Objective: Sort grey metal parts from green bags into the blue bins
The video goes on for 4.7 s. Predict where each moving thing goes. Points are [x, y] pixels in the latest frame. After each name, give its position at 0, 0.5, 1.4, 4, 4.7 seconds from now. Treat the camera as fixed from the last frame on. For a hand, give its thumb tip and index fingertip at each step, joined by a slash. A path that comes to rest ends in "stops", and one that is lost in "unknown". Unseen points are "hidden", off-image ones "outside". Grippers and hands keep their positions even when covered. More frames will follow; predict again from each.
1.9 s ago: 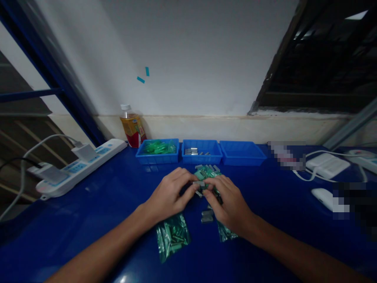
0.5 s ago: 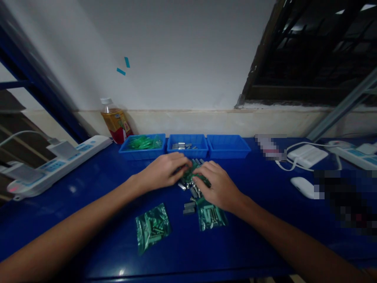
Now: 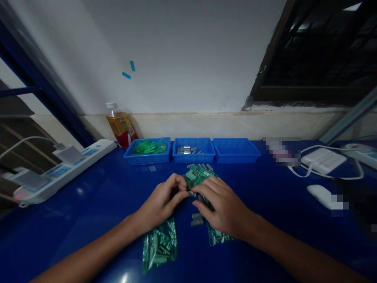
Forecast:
grey metal part: [191, 193] [192, 198] [191, 196] [185, 200] hidden
left hand: [188, 192]/[187, 191] [188, 203]/[191, 199] [186, 198]/[191, 197] [187, 203]/[186, 200] [184, 193]/[185, 179]

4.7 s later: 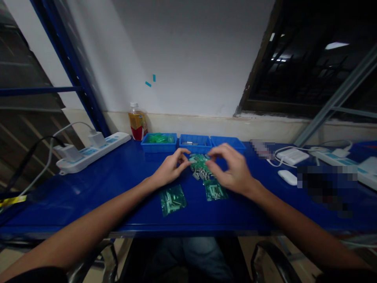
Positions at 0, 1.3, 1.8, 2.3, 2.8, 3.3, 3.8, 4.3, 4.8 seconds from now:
grey metal part: hidden hidden hidden [190, 161] [191, 159] [191, 158] [189, 159] [201, 141] hidden
left hand: [191, 163]/[190, 156] [193, 169]/[190, 167] [189, 166]/[186, 163] [186, 158]/[187, 158] [189, 163]/[190, 161] [188, 159]/[188, 160] [189, 160]/[186, 164] [190, 165]/[190, 165] [191, 166]/[186, 164]

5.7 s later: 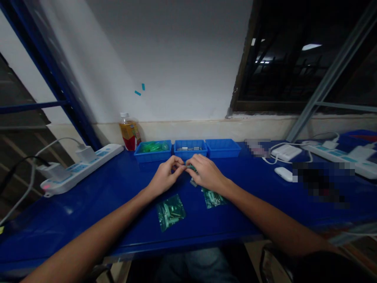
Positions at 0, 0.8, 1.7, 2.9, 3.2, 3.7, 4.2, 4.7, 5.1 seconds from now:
green plastic bag of parts: [196, 166] [196, 166] [196, 166] [196, 166] [196, 166] [196, 166] [196, 166] [194, 154] [185, 159]
left hand: [185, 167]/[184, 166] [182, 164]/[181, 171] [182, 167]/[184, 167] [182, 165]/[183, 168] [185, 167]/[185, 162] [183, 164]/[184, 171] [186, 165]/[189, 160] [189, 164]/[189, 164] [181, 152]/[186, 160]
right hand: [188, 170]/[188, 168] [187, 171]/[186, 168] [188, 168]/[186, 167] [187, 169]/[186, 166] [189, 164]/[188, 167] [188, 168]/[186, 165] [195, 139]/[197, 136] [197, 153]/[197, 155] [197, 163]/[188, 160]

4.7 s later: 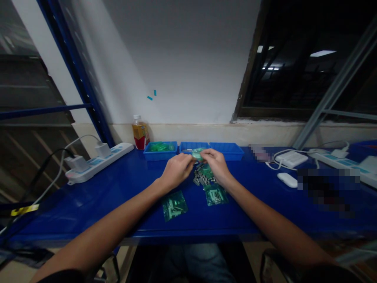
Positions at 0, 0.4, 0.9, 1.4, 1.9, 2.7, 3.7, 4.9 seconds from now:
green plastic bag of parts: [175, 205] [175, 205] [175, 205] [175, 205] [175, 205] [184, 165] [192, 156] [168, 145]
green plastic bag of parts: [198, 155] [189, 159] [198, 157] [168, 141] hidden hidden hidden hidden
left hand: [193, 163]/[193, 164] [186, 152]/[190, 159] [195, 165]/[196, 159] [167, 139]/[166, 138] [175, 148]/[174, 146] [182, 151]/[183, 163] [190, 154]/[193, 162] [173, 142]/[173, 140]
right hand: [201, 153]/[200, 156] [200, 163]/[192, 159] [200, 155]/[195, 156] [199, 162]/[189, 154] [192, 167]/[188, 162] [189, 167]/[187, 167] [198, 159]/[193, 161] [202, 156]/[201, 151]

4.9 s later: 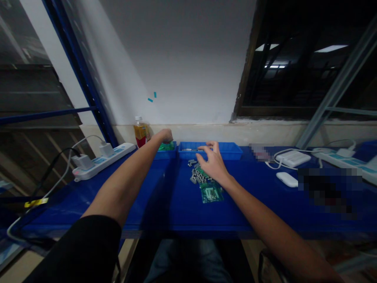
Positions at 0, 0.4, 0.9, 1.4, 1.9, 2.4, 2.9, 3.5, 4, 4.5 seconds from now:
grey metal part: hidden hidden hidden [185, 165] [186, 163] [187, 161] [192, 158] [194, 154] [218, 150] hidden
left hand: [172, 142]/[173, 140] [175, 144]/[175, 139] [194, 168]/[196, 164] [182, 166]/[185, 167] [184, 165]/[184, 164] [188, 164]/[187, 153] [192, 164]/[192, 160] [187, 166]/[186, 168] [182, 173]/[182, 172] [190, 159]/[189, 155]
right hand: [198, 155]/[198, 150] [198, 161]/[197, 158] [200, 171]/[199, 164] [196, 172]/[194, 167] [191, 168]/[188, 163] [190, 166]/[187, 163] [193, 158]/[193, 164] [198, 156]/[197, 157] [218, 149]/[219, 151] [193, 160]/[190, 158]

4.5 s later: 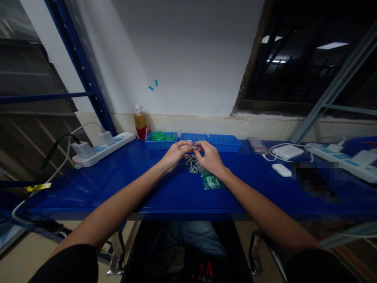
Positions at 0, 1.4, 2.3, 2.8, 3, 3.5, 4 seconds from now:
grey metal part: [194, 148] [193, 149] [216, 140] hidden hidden hidden hidden
grey metal part: hidden hidden [192, 154] [190, 149] [192, 149] [219, 140] [218, 143]
left hand: [193, 149]/[192, 145] [194, 148]/[192, 155] [190, 155]/[193, 155] [193, 150]/[189, 149] [193, 148]/[190, 148] [192, 174]/[193, 170] [188, 171]/[189, 166]
right hand: [195, 150]/[192, 148] [195, 152]/[193, 150] [216, 139]/[216, 141] [193, 153]/[192, 150] [193, 151]/[192, 151] [218, 140]/[219, 143] [216, 141]/[216, 143]

